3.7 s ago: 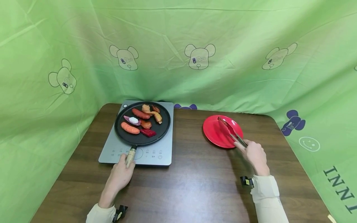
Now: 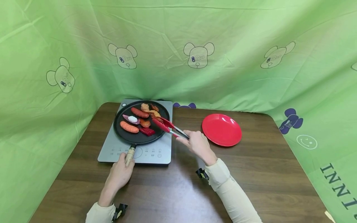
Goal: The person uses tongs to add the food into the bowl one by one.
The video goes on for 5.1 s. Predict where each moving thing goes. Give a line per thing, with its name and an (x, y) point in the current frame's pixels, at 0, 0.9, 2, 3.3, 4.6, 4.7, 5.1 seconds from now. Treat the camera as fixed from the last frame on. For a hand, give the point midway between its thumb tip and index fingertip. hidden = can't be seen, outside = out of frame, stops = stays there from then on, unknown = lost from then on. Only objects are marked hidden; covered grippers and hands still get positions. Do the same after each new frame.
red-tipped metal tongs: (171, 128) (166, 128) (164, 128) (203, 127) (238, 138) (238, 138) (240, 141)
right hand: (182, 139) (175, 136) (174, 136) (215, 140) (248, 151) (249, 151) (251, 154)

